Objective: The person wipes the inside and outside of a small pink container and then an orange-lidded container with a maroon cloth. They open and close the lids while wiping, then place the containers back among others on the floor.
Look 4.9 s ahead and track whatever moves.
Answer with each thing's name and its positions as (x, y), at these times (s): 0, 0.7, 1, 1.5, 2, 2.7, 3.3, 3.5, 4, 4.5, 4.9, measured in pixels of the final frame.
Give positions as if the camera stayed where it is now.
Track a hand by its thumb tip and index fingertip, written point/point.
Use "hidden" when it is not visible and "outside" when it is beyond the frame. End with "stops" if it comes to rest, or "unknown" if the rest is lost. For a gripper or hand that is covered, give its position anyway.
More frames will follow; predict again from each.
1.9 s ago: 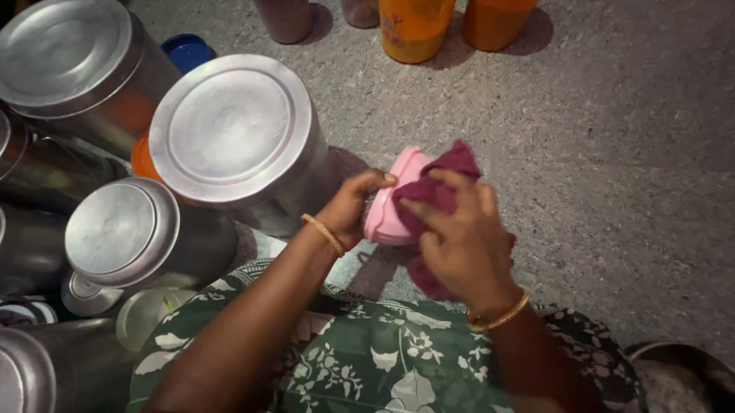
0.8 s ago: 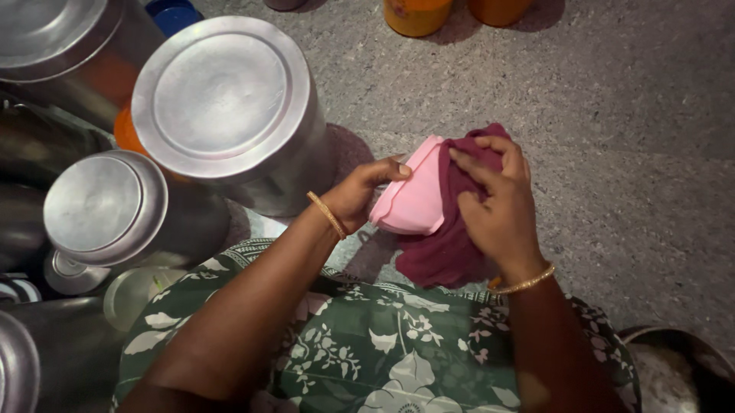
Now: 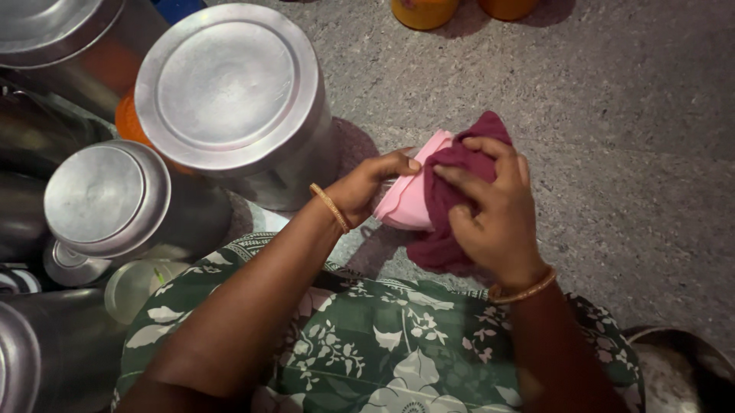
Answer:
small pink container: (413, 187) (412, 192) (411, 192) (421, 197) (420, 161) (410, 130) (434, 180) (441, 200) (427, 169) (436, 188) (436, 188)
maroon cloth: (455, 197) (452, 201) (450, 201) (464, 210) (441, 239) (425, 265) (476, 221) (482, 229) (465, 218) (475, 222) (477, 222)
left hand: (412, 167)/(436, 160) (414, 172)/(438, 167) (416, 169)/(437, 168) (417, 179)/(445, 165) (375, 146)/(424, 149) (425, 184)/(415, 106) (431, 242)/(479, 159) (433, 261)/(494, 184) (433, 229)/(454, 133) (427, 251)/(477, 174) (434, 243)/(481, 168)
right hand: (461, 206)/(442, 169) (463, 214)/(441, 178) (457, 215)/(436, 177) (481, 199)/(463, 163) (489, 185)/(467, 144) (456, 197)/(429, 188) (479, 173)/(480, 155) (483, 177)/(483, 159) (469, 175)/(471, 156) (477, 177)/(480, 158) (479, 177)/(482, 156)

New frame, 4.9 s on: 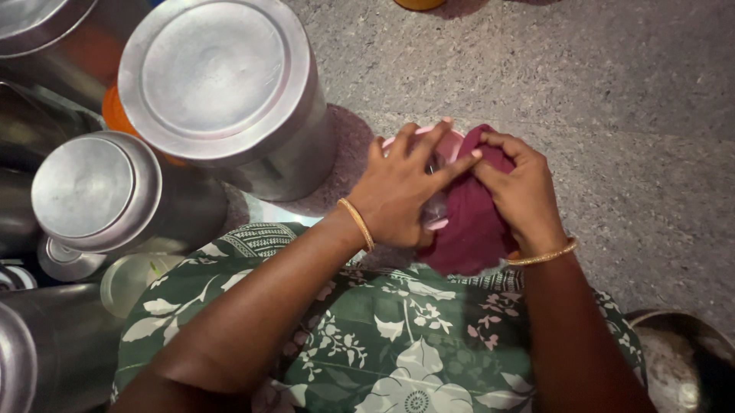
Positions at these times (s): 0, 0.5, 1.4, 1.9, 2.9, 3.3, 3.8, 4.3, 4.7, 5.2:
small pink container: (431, 174) (408, 147) (412, 143) (420, 121) outside (50, 123) (56, 131) (61, 139) stops
maroon cloth: (473, 209) (439, 213) (460, 207) (446, 198) (456, 188) (464, 185) (451, 190) (430, 173) (486, 14) outside
translucent yellow-orange container of lentils: (419, 3) (419, 3) (419, 3) (419, 3) (419, 3) (419, 3) (419, 3) (419, 3) (419, 3) outside
left hand: (429, 231)/(476, 152) (429, 189)/(402, 100) (368, 143)/(376, 131) (383, 136)/(382, 116) outside (21, 140)/(40, 134) (43, 130)/(40, 143) (263, 72)/(215, 9) (314, 56)/outside (297, 68)/(321, 13)
right hand: (475, 162)/(478, 140) (443, 167)/(453, 141) (470, 158)/(475, 133) (469, 152)/(483, 125) (483, 147)/(489, 137) (483, 149)/(503, 139) (468, 144)/(486, 131) (440, 119)/(460, 97) outside outside

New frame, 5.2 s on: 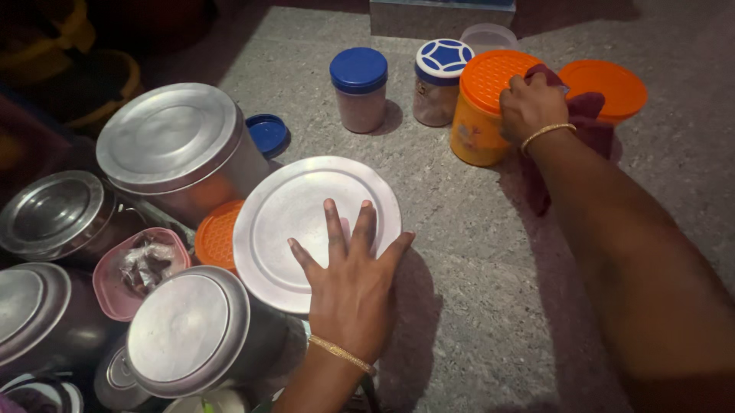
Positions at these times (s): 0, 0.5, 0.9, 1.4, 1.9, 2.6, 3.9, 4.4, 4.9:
maroon cloth: (563, 132) (598, 222) outside outside outside outside stops
orange patterned lid: (503, 80) (531, 150) (559, 356) outside outside outside outside outside (724, 382)
translucent yellow-orange container of lentils: (482, 130) (502, 202) (504, 399) outside outside outside outside outside (544, 383)
left hand: (381, 277)/(407, 229) (394, 285)/(417, 233) outside/(500, 340) outside/(471, 319) outside/(511, 375) (501, 379)/(488, 352) (520, 408)/(535, 382) (471, 348)/(472, 331) (479, 331)/(446, 280)
right hand: (510, 118)/(512, 106) (541, 213)/(546, 193) outside/(558, 396) outside outside outside outside outside outside

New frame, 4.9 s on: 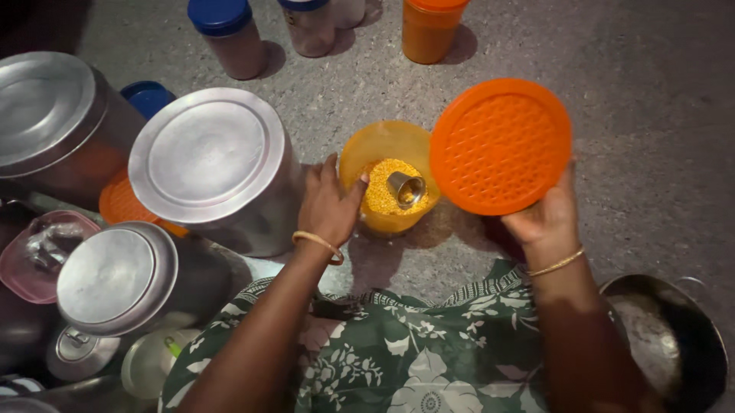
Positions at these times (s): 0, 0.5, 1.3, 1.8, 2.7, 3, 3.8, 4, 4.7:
maroon cloth: (503, 233) (501, 197) (477, 235) (395, 244) (386, 252) (397, 263) (378, 266) (380, 265) (399, 260)
orange patterned lid: (501, 147) (381, 185) (366, 189) (368, 193) (392, 215) (390, 218) (383, 210) (386, 210) (366, 196)
translucent yellow-orange container of lentils: (389, 178) (362, 155) stops
left hand: (361, 178)/(333, 155) (330, 172)/(345, 173) (278, 174)/(326, 161) (278, 173)/(324, 161) (330, 195)/(365, 190) (337, 194)/(374, 188) (323, 188)/(361, 184) (325, 187)/(362, 183) (284, 180)/(328, 167)
right hand: (574, 146)/(522, 127) (492, 162)/(501, 161) (537, 179)/(544, 133) (384, 290)/(409, 245) (366, 281)/(371, 250) (413, 213)/(420, 189) (367, 282)/(370, 268) (368, 280)/(371, 262) (419, 200)/(429, 173)

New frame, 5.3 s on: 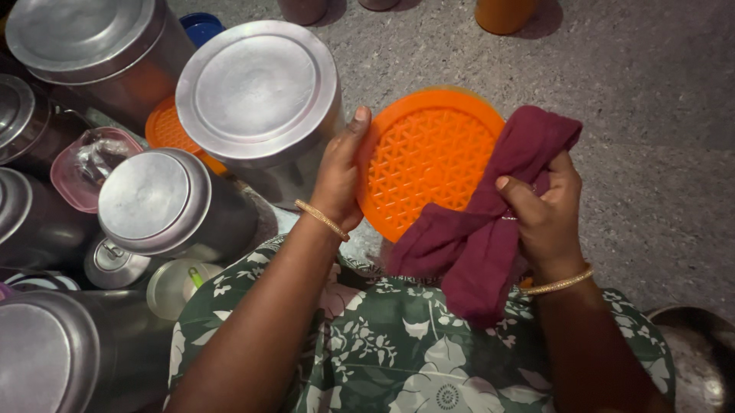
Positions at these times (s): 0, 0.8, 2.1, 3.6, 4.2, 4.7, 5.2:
maroon cloth: (488, 224) (433, 239) (437, 236) (489, 204) (446, 285) (502, 257) (502, 228)
orange patterned lid: (434, 170) (440, 178) (442, 175) (418, 148) (383, 178) (389, 242) (397, 217)
left hand: (359, 112)/(397, 121) (385, 135)/(419, 144) (383, 132)/(418, 140) (319, 111)/(360, 127) (314, 135)/(357, 102) (389, 226)/(427, 204) (371, 175)/(403, 139)
right hand: (506, 181)/(511, 150) (442, 193)/(457, 172) (450, 202)/(432, 175) (489, 186)/(516, 143) (448, 270)/(438, 248) (514, 247)/(498, 190) (505, 204)/(514, 161)

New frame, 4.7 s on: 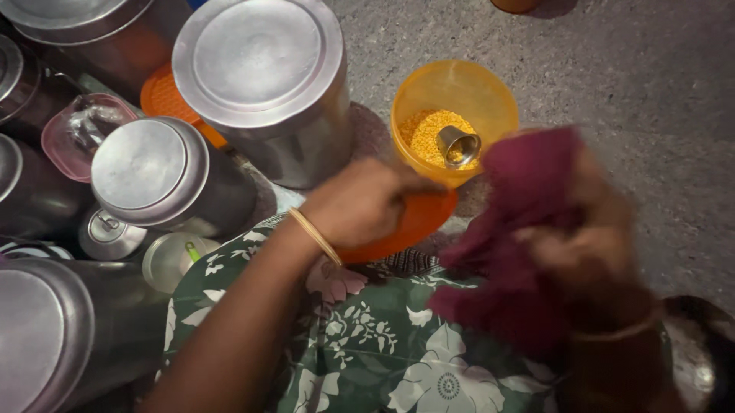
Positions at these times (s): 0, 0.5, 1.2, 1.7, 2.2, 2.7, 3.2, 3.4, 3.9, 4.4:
maroon cloth: (517, 241) (515, 214) (421, 209) (420, 213) (419, 216) (420, 215) (457, 210) (461, 210) (444, 245) (465, 272)
orange patterned lid: (396, 224) (406, 198) (412, 182) (416, 189) (421, 193) (420, 193) (416, 184) (407, 164) (415, 127) (438, 134)
left hand: (397, 207)/(437, 187) (382, 153)/(417, 117) (377, 117)/(398, 119) (390, 127)/(411, 129) (398, 129)/(420, 126) (399, 130)/(421, 126) (388, 121)/(406, 118) (362, 105)/(386, 98) (343, 75)/(364, 63) (355, 88)/(368, 95)
right hand: (530, 231)/(517, 172) (519, 189)/(533, 144) (407, 255)/(391, 218) (407, 248)/(391, 217) (406, 249)/(388, 220) (406, 241)/(388, 208) (452, 190)/(462, 139) (459, 192)/(475, 139) (442, 230)/(463, 170) (472, 262)/(476, 194)

